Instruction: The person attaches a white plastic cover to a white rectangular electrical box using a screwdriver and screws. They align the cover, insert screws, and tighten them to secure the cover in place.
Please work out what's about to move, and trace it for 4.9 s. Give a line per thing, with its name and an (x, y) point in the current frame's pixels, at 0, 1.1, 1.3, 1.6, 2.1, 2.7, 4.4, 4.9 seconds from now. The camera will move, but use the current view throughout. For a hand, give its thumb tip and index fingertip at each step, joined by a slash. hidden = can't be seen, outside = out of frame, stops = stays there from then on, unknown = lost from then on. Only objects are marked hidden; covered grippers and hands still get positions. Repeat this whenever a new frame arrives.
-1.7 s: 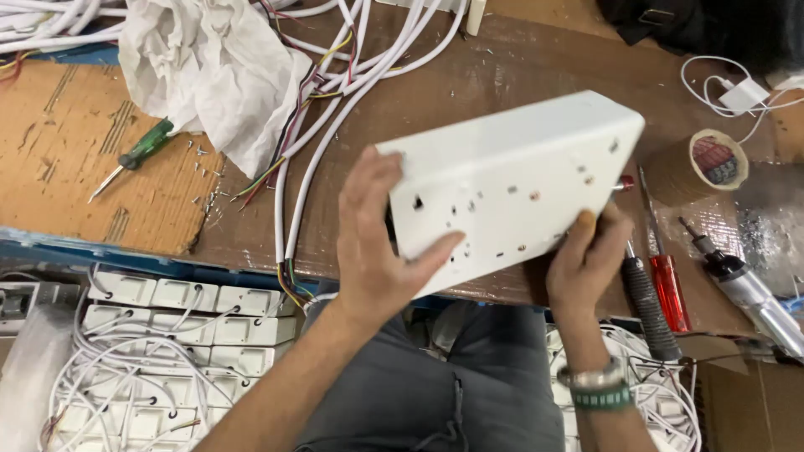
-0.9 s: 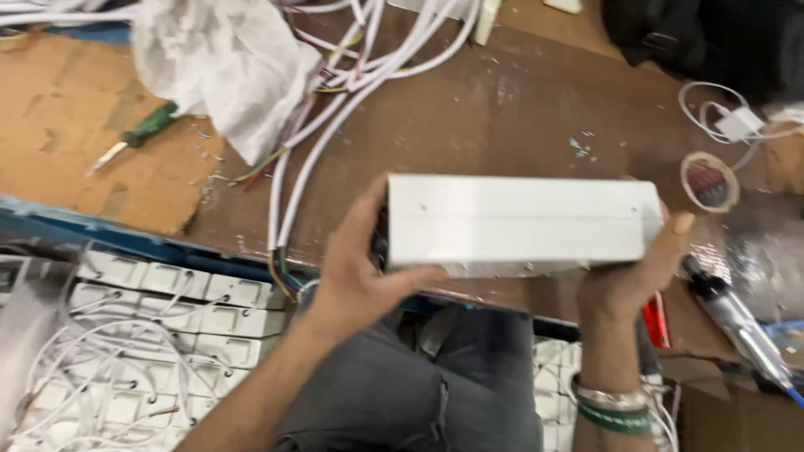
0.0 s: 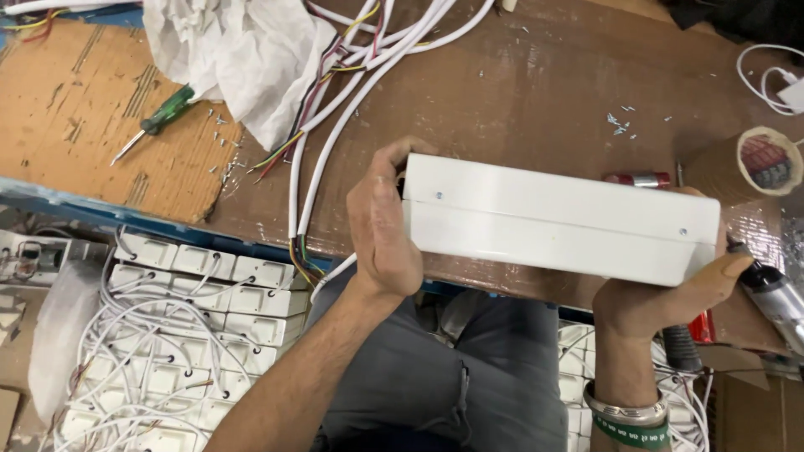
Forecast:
white rectangular electrical box: (559, 220) (557, 223) (561, 225) (560, 217) (554, 212) (531, 200) (535, 131) (515, 148)
left hand: (386, 185)/(431, 150) (397, 186)/(440, 151) (392, 189)/(438, 153) (389, 189)/(432, 147) (379, 217)/(400, 178) (470, 362)/(455, 308) outside/(646, 435) unknown
right hand: (745, 266)/(670, 195) (790, 256)/(702, 190) outside/(708, 200) outside/(698, 188) (790, 214)/(697, 164) (622, 6)/outside (551, 266)/(641, 204) (546, 265)/(634, 213)

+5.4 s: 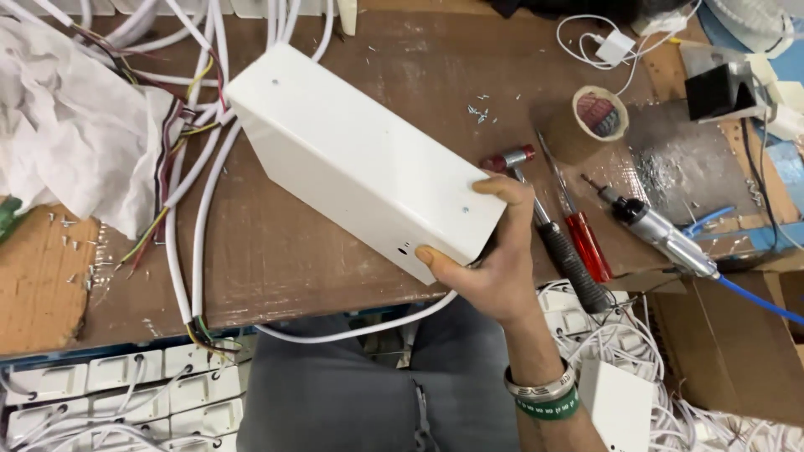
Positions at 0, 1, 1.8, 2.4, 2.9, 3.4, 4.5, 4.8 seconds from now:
white rectangular electrical box: (364, 163) (382, 175) (366, 152) (371, 167) (371, 167) (371, 167) (374, 175) (377, 185)
small white plastic cover: hidden hidden (497, 140) (496, 281) (576, 276) (626, 167) (455, 144) (461, 153)
right hand: (427, 254)/(480, 186) (359, 52)/(361, 20) (485, 155)/(512, 128) (491, 282)/(509, 259) (570, 301)/(626, 280) (583, 207)/(610, 196) (441, 166)/(468, 151) (435, 172)/(465, 150)

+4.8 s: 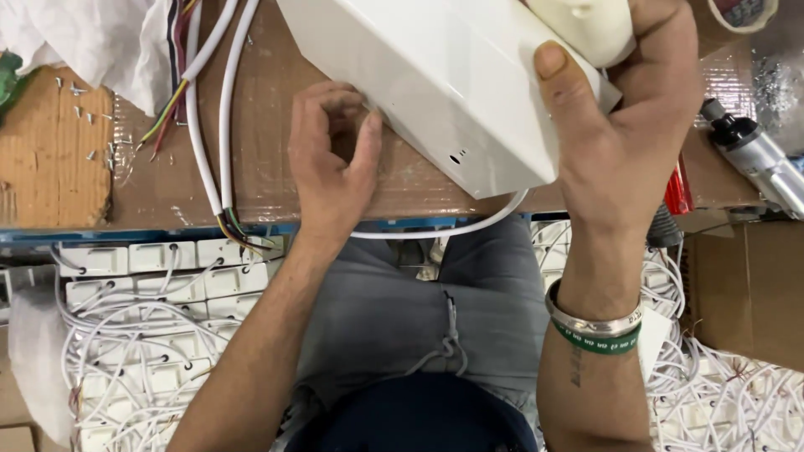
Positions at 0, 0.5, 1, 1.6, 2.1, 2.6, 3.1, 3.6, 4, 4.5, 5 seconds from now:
white rectangular electrical box: (440, 75) (450, 86) (439, 63) (441, 50) (443, 41) (453, 43) (445, 42) (479, 31) stops
small white plastic cover: (584, 25) (587, 38) (576, 18) (576, 10) (575, 5) (578, 21) (578, 14) (709, 94) (630, 189) (683, 158) (733, 161)
left hand: (380, 121)/(362, 108) (386, 124)/(367, 111) (387, 125)/(368, 109) (388, 126)/(371, 112) (392, 126)/(376, 115) (396, 132)/(380, 123) (398, 135)/(381, 122) (373, 160)/(365, 149) (544, 151)/(529, 112) (678, 131)/(700, 98) (677, 171)/(682, 128)
right hand: (537, 56)/(592, 19) (537, 64)/(593, 33) (540, 56)/(590, 24) (535, 57)/(596, 27) (532, 57)/(594, 17) (535, 64)/(591, 26) (538, 64)/(595, 29) (677, 118)/(715, 113) (685, 200)/(663, 155) (706, 179)/(721, 126) (743, 203)/(758, 121)

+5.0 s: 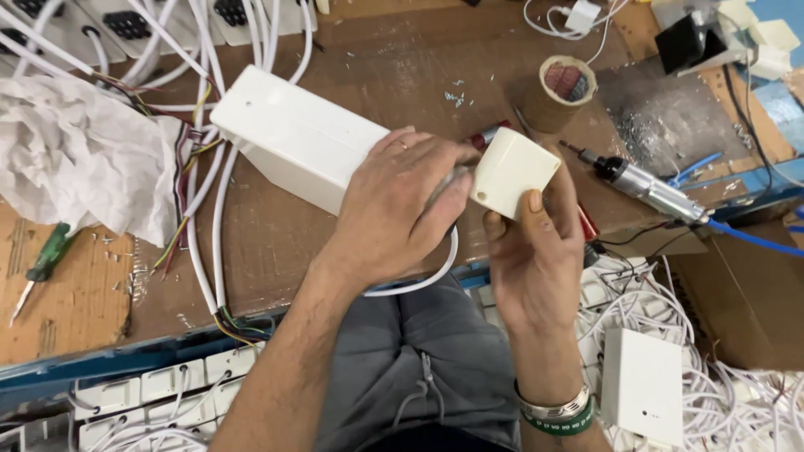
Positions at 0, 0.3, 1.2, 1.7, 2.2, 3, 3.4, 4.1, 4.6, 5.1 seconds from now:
small white plastic cover: (514, 172) (486, 188) (451, 206) (480, 204) (470, 242) (322, 248) (320, 255) (319, 248) stops
left hand: (466, 185)/(471, 161) (478, 217)/(460, 181) (456, 242)/(435, 216) (460, 249)/(475, 152) (453, 292)/(476, 209) (335, 277)/(304, 222) (333, 285)/(292, 222) (318, 222)/(297, 211) (312, 214)/(295, 208) (311, 211)/(298, 208)
right hand: (533, 195)/(540, 146) (495, 228)/(493, 198) (441, 237)/(470, 178) (453, 248)/(486, 181) (474, 292)/(477, 219) (468, 239)/(482, 220) (492, 210)/(499, 199) (461, 89)/(462, 78) (471, 85)/(473, 83) (473, 134)/(481, 130)

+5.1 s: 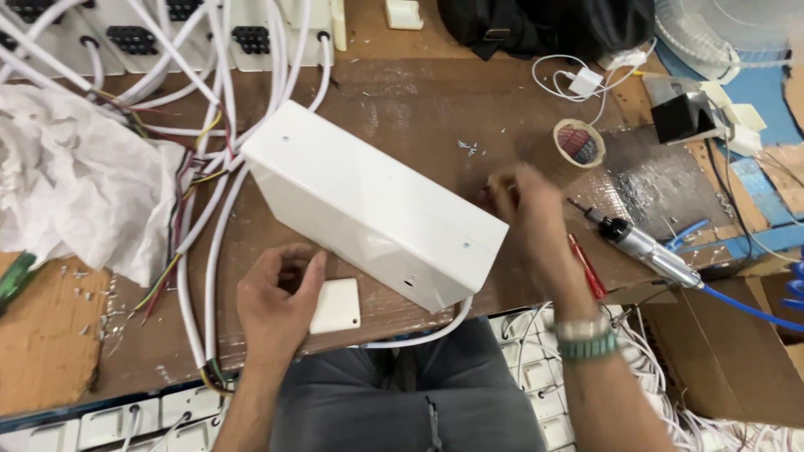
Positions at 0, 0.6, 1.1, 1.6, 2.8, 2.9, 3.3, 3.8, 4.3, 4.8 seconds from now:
red-handled screwdriver: (584, 264) (584, 264) (584, 264) (584, 264) (482, 374) (468, 378) (466, 373) (466, 374) (483, 392) (487, 387)
small metal screw: hidden hidden hidden (452, 356) (378, 311) (365, 301) (357, 296) (357, 296) (386, 307) (383, 296)
left hand: (324, 259)/(311, 254) (320, 261)/(308, 254) (443, 367)/(450, 347) (435, 362)/(448, 358) (365, 316)/(377, 311) (355, 309)/(368, 304) (345, 302)/(357, 299) (345, 301)/(357, 300) (376, 310)/(382, 299) (367, 317)/(359, 288)
right hand: (491, 189)/(498, 186) (500, 255)/(503, 247) (487, 365)/(486, 353) (471, 368)/(466, 358) (501, 398)/(501, 367) (483, 402)/(485, 370) (480, 397)/(484, 361) (479, 395)/(486, 361) (496, 412)/(485, 392) (491, 416)/(492, 389)

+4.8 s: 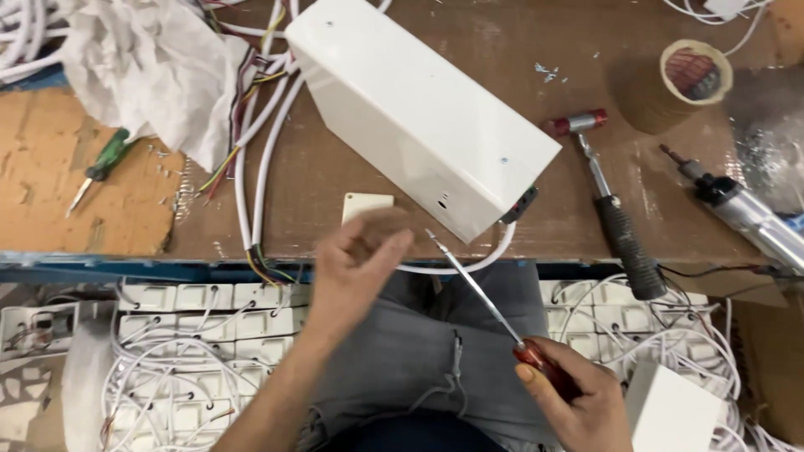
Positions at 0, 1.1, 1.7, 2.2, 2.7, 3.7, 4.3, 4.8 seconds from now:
white rectangular electrical box: (421, 119) (421, 119) (421, 119) (421, 119) (421, 113) (394, 105) (388, 106) (384, 98)
small white plastic cover: (367, 207) (426, 280) (424, 285) (484, 315) (546, 237) (523, 227) (491, 227) (490, 229)
red-handled screwdriver: (521, 344) (579, 368) (578, 367) (629, 389) (695, 346) (673, 325) (613, 341) (619, 338)
small metal screw: (430, 234) (442, 269) (446, 273) hidden hidden hidden hidden hidden
left hand: (407, 245)/(403, 215) (399, 317)/(442, 235) (394, 316)/(442, 244) (462, 343)/(528, 270) (514, 256)/(615, 196) (467, 231)/(527, 166) (465, 256)/(530, 189) (464, 250)/(511, 200)
right hand: (520, 374)/(528, 349) (577, 400)/(592, 357) (575, 396)/(587, 356) (620, 418)/(634, 377) (682, 371)/(709, 339) (661, 359)/(678, 328) (613, 376)/(637, 359) (621, 385)/(640, 356)

